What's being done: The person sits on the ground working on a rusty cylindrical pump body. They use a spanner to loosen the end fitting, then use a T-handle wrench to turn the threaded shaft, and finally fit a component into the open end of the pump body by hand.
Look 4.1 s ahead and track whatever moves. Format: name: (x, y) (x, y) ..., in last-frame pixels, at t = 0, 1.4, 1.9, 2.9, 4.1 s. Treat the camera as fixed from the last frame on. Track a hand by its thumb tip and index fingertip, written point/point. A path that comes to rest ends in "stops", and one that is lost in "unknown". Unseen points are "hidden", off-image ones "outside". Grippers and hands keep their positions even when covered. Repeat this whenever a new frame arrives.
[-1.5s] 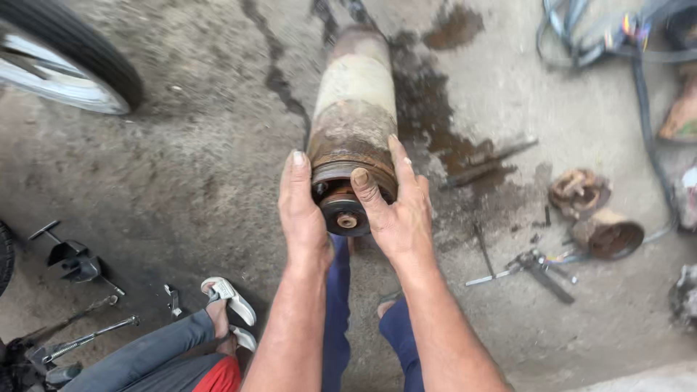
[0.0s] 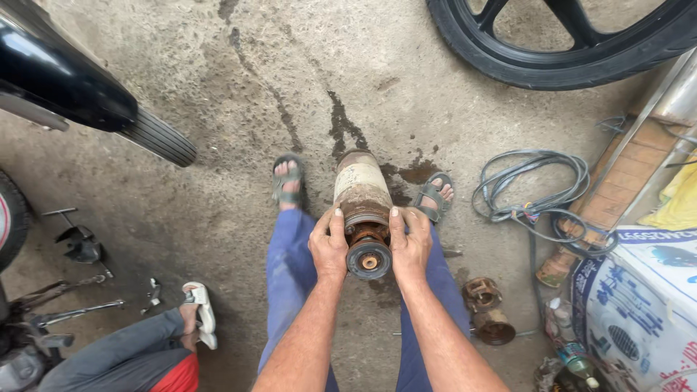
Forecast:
rusty cylindrical pump body: (363, 205) (349, 225) (393, 297) (424, 277) (449, 302)
left hand: (336, 213)/(336, 206) (340, 300)/(340, 276) (376, 375)/(376, 333) (407, 335)/(401, 305) (430, 359)/(429, 340)
right hand: (394, 212)/(396, 209) (361, 280)/(360, 280) (392, 349)/(381, 342) (419, 322)/(409, 319) (440, 353)/(431, 345)

